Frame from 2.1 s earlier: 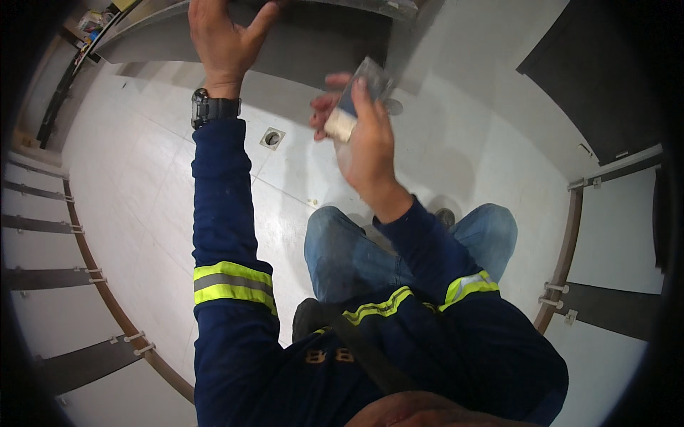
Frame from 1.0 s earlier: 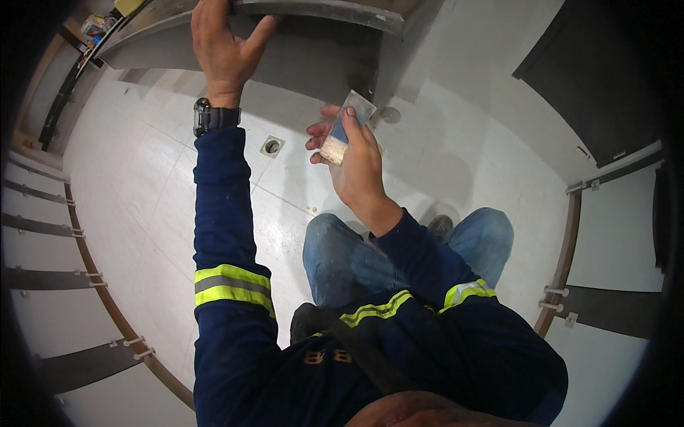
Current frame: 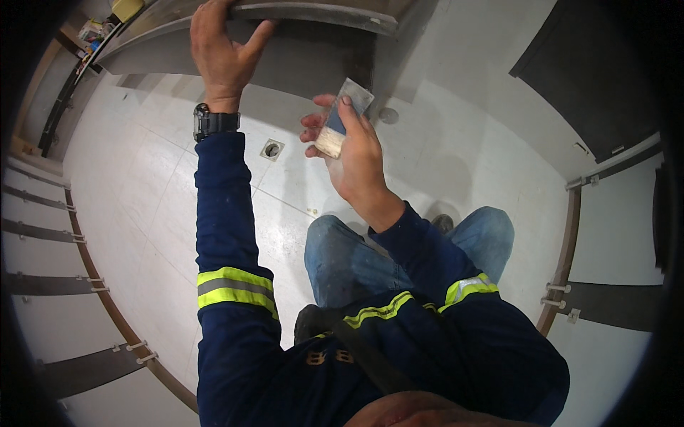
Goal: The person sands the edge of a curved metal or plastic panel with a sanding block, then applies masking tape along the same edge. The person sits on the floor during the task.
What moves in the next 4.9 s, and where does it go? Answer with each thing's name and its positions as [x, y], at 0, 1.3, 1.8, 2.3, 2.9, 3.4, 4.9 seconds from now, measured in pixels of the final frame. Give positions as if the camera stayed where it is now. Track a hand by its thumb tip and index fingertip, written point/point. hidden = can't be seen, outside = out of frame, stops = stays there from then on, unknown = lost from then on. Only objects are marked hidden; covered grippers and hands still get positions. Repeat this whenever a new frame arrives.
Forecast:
flat metal scraper with taped grip: [343, 117] [347, 113] [344, 124] [342, 117] [339, 119] [339, 117] [338, 104]
right hand: [350, 100]/[318, 104] [354, 96]/[321, 99] [349, 98]/[318, 100] [346, 88]/[313, 90] [343, 89]/[311, 90] [344, 89]/[311, 90] [344, 79]/[311, 77]

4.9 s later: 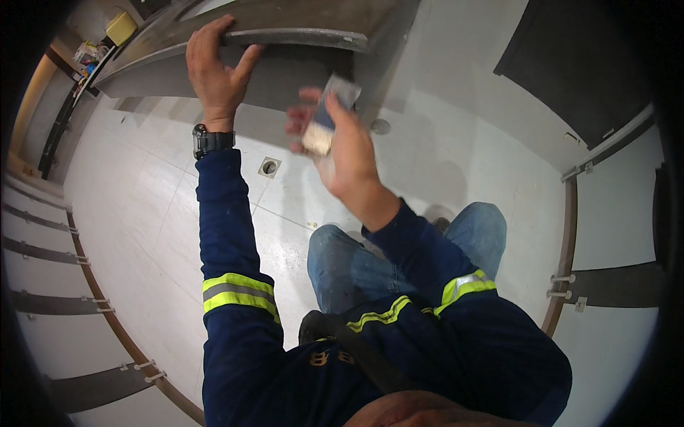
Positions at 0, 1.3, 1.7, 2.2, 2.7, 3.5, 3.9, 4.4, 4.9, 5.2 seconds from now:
flat metal scraper with taped grip: [329, 114] hidden hidden hidden [451, 85] [351, 153] [330, 125] [346, 112] [331, 127] [295, 106]
left hand: [262, 41]/[236, 18] [242, 303]/[225, 313] [245, 298]/[227, 306] [246, 291]/[228, 290] [240, 273]/[227, 271] [350, 164]/[351, 136] [320, 134]/[334, 110] [327, 125]/[350, 98] [326, 129]/[333, 112] [299, 110]/[290, 102]

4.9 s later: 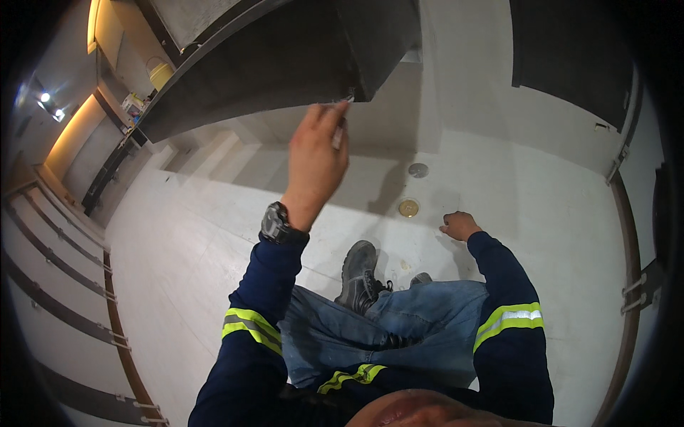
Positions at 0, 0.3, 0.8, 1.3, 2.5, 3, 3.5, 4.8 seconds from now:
flat metal scraper with taped grip: [341, 120] [302, 101] [325, 93] [315, 89] [290, 73] [348, 101] [266, 99] [321, 102]
left hand: [337, 123]/[340, 101] [304, 103]/[297, 101] [325, 90]/[316, 86] [320, 97]/[316, 92] [291, 78]/[290, 68] [339, 105]/[340, 98] [272, 97]/[260, 89] [322, 99]/[314, 91]
right hand: [442, 229]/[448, 224] [442, 235]/[447, 230] [445, 240]/[449, 236] stops

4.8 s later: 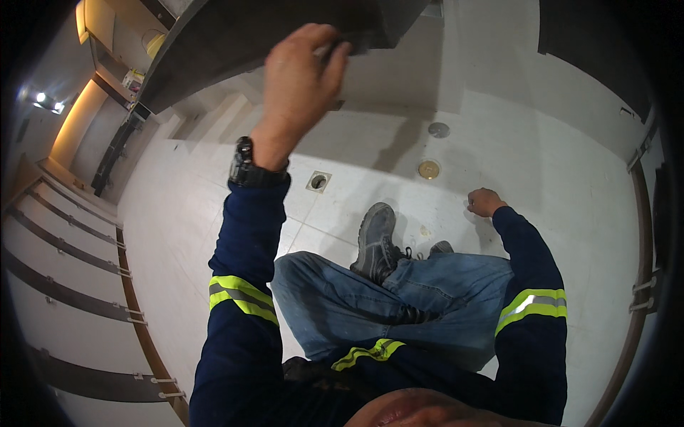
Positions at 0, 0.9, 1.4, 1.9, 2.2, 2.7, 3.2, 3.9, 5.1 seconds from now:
flat metal scraper with taped grip: [338, 46] [336, 41] [356, 47] [326, 33] [331, 28] [358, 13] [369, 15] [359, 0] [306, 27]
left hand: [339, 42]/[329, 34] [343, 43]/[330, 36] [358, 47]/[345, 35] [336, 31]/[321, 25] [340, 40]/[340, 15] [349, 44]/[360, 0] [355, 27]/outside [343, 9]/outside [308, 20]/[313, 26]

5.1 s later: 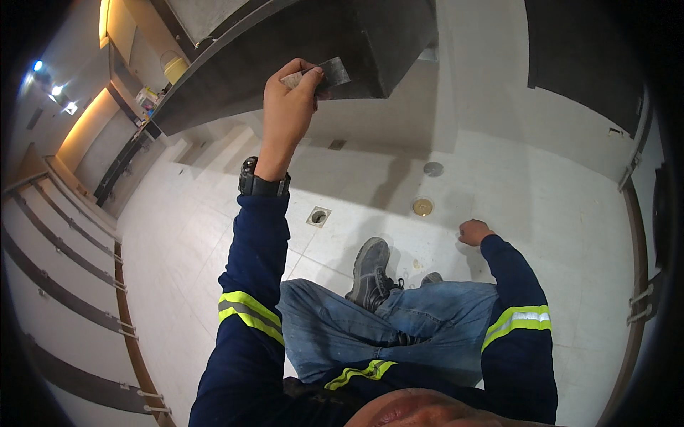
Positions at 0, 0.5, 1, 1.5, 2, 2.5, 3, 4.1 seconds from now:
flat metal scraper with taped grip: [317, 76] [326, 51] [325, 142] [339, 72] [335, 50] [336, 30] [325, 23] [361, 21]
left hand: [319, 70]/[323, 75] [322, 50]/[333, 52] [316, 154]/[318, 129] [340, 189]/[336, 184] [341, 237]/[338, 235] [338, 234]/[336, 233] stops
right hand: [461, 239]/[464, 235] [444, 217]/[450, 215] [327, 152]/[312, 143] [342, 64]/[332, 74] [343, 34]/[325, 39] [344, 17]/[323, 20] [335, 10]/[315, 12] [358, 20]/[339, 22]

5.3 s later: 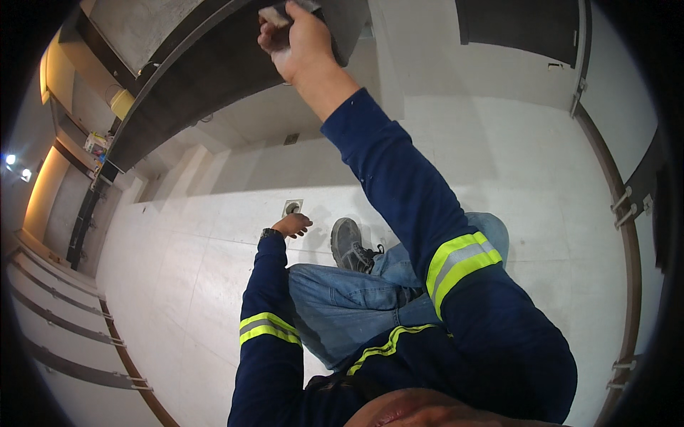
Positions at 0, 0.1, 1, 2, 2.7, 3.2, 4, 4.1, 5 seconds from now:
flat metal scraper with taped grip: [289, 11] [288, 17] [288, 25] [284, 31] [303, 47] [295, 16] [291, 52] [296, 27] [294, 15]
right hand: [290, 6]/[269, 12] [286, 8]/[267, 15] [288, 23]/[274, 28] [290, 18]/[277, 24] [306, 34]/[291, 43] [299, 15]/[282, 20] [294, 41]/[280, 50] [302, 26]/[284, 32] [300, 10]/[282, 13]

